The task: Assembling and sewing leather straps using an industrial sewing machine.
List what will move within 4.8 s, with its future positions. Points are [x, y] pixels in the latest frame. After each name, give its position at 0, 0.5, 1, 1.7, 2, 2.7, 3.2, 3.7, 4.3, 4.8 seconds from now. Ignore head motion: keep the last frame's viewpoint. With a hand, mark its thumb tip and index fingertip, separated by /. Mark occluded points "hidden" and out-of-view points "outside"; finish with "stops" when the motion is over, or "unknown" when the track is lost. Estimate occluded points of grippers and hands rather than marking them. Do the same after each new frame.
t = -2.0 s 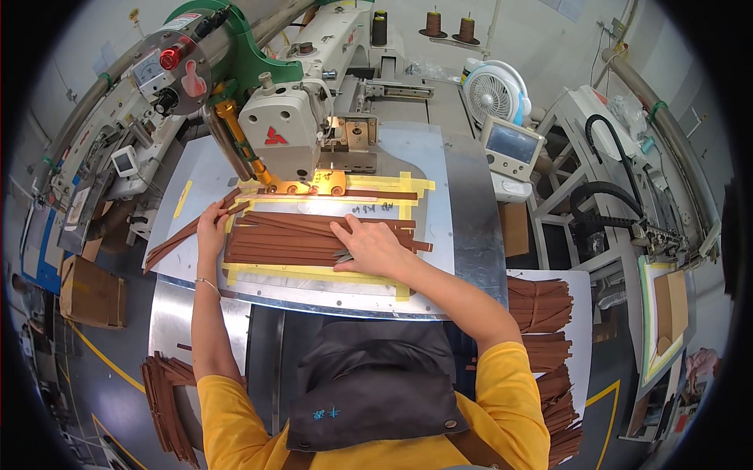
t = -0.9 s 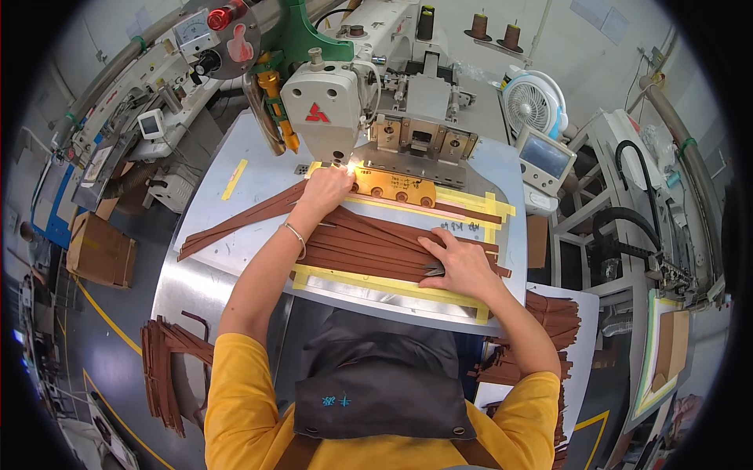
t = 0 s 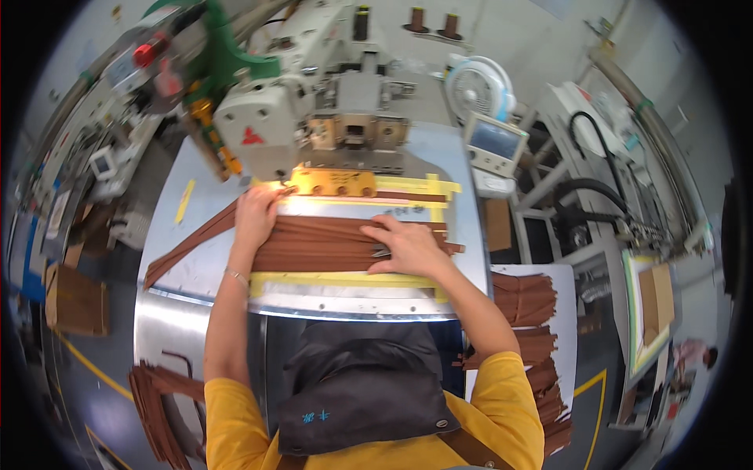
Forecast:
beige control panel with screen: [495, 145] [495, 145] [495, 145] [483, 148] [481, 150] [499, 160] [488, 176] [462, 153] [454, 143] [460, 141]
small metal thread snips: [381, 251] [378, 253] [388, 237] [514, 172] [512, 174] [522, 194] [512, 205] [475, 168] hidden hidden
small bunch of brown leather straps: [194, 240] [201, 234] [204, 232] [197, 237] [193, 241] [185, 249] [185, 248] [186, 255] stops
left hand: [275, 201]/[274, 198] [275, 201]/[272, 202] [271, 202]/[268, 203] [260, 210]/[259, 209] [256, 212]/[258, 210] [250, 208]/[249, 210] [251, 207]/[250, 209] [253, 216]/[256, 215] stops
right hand: [372, 275]/[367, 230] [371, 274]/[370, 228] [383, 242]/[384, 220] [504, 173]/[510, 166] [500, 175]/[500, 169] [510, 186]/[508, 188] [500, 198]/[498, 205] [461, 162]/[459, 172] [444, 151]/[451, 159] [442, 168]/[457, 153]

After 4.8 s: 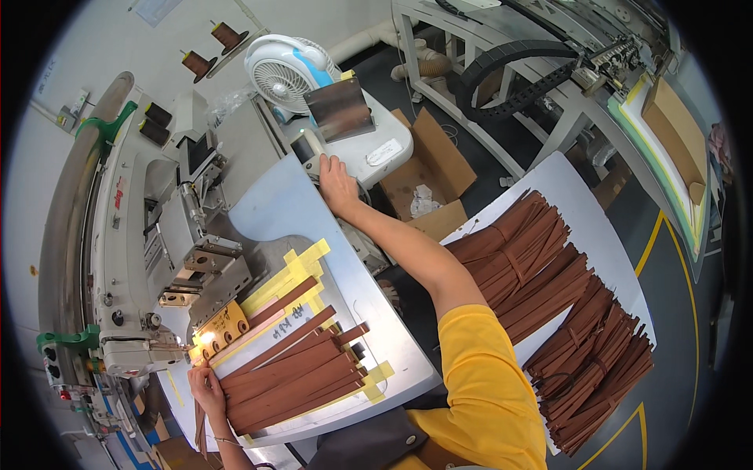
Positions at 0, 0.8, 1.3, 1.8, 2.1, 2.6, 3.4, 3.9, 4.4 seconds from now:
small metal thread snips: hidden hidden [347, 245] [312, 326] [328, 298] [346, 264] [348, 210] [334, 216] hidden
small bunch of brown leather straps: [200, 425] [201, 418] [206, 407] [206, 407] [206, 407] [203, 402] [204, 419] stops
brown leather strap: [261, 316] [261, 316] [261, 316] [247, 338] [213, 368] [203, 386] [196, 396] stops
brown leather strap: hidden [279, 338] [279, 338] [279, 338] [279, 338] [262, 346] [240, 343] [233, 352] [217, 366]
left hand: [209, 373]/[209, 374] [209, 364]/[209, 368] [251, 380]/[234, 365] [247, 365]/[226, 350] [216, 384]/[214, 379] [188, 395]/[201, 404] [229, 364]/[217, 350] stops
right hand: [323, 185]/[324, 158] [396, 166]/[389, 155] [335, 256]/[331, 240] [317, 355]/[313, 344] [299, 290]/[306, 286] [338, 285]/[340, 275] [345, 232]/[350, 233] [329, 238]/[335, 235] [314, 283]/[295, 288]

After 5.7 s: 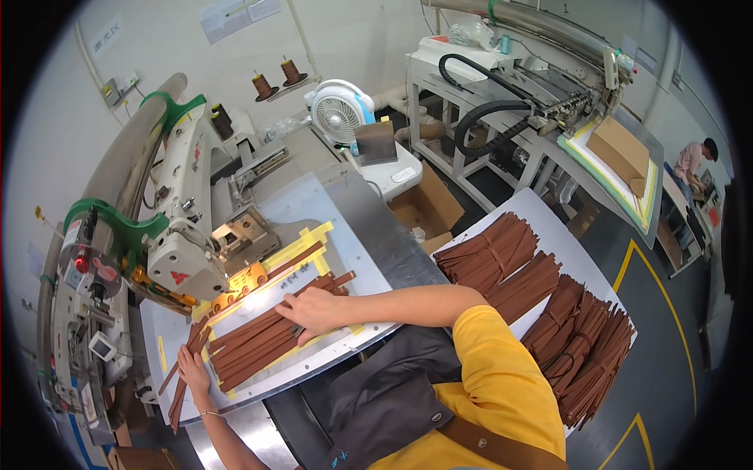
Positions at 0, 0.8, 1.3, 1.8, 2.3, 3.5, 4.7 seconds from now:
small metal thread snips: [298, 331] [285, 333] [287, 334] [321, 323] [350, 310] [325, 302] hidden
small bunch of brown leather straps: [184, 378] [180, 376] [180, 379] [198, 380] [209, 389] [201, 375] [202, 377]
brown leather strap: [179, 361] [175, 360] [175, 362] [195, 364] [205, 370] [198, 360] [198, 367]
left hand: [195, 354]/[182, 345] [188, 357]/[176, 348] [189, 357]/[177, 348] [208, 354]/[201, 354] [246, 299]/[243, 293] [236, 310]/[234, 311] [232, 313]/[231, 314]
right hand: [305, 344]/[281, 304] [291, 345]/[271, 309] [293, 345]/[272, 310] [326, 336]/[303, 302] [354, 330]/[328, 293] [332, 322]/[312, 287] unknown

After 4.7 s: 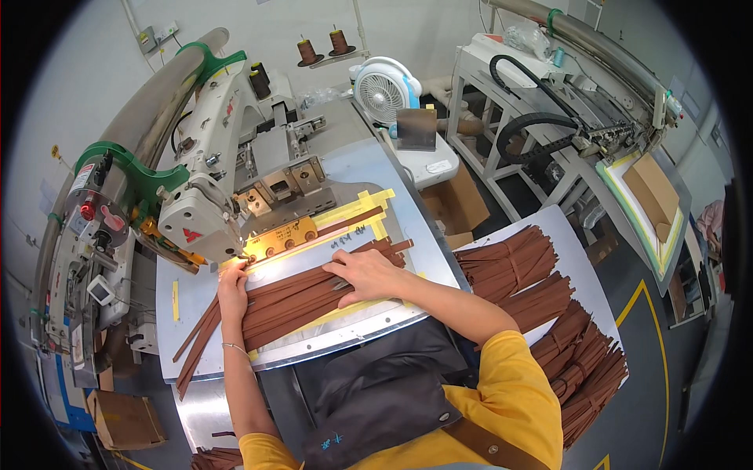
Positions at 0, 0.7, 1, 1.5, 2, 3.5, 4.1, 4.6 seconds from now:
small metal thread snips: hidden [348, 280] [349, 279] [350, 278] [374, 288] [453, 197] [427, 185] [410, 185]
small bunch of brown leather straps: [200, 337] [203, 339] [202, 343] [200, 350] [206, 359] [201, 346] [199, 356] [199, 356]
brown leather strap: [198, 327] [202, 325] [201, 330] [199, 333] [203, 345] [198, 324] hidden hidden
brown leather strap: [318, 233] [318, 233] [318, 233] [318, 233] [318, 233] [215, 310] [198, 320] [198, 320]
brown leather strap: hidden hidden hidden hidden hidden [362, 240] [327, 242] [325, 242]
left hand: [243, 276]/[242, 276] [246, 273]/[244, 274] [248, 274]/[245, 274] [247, 276]/[246, 275] [232, 309]/[223, 303] [190, 323]/[195, 337] [261, 287]/[258, 284] [267, 288]/[257, 272]

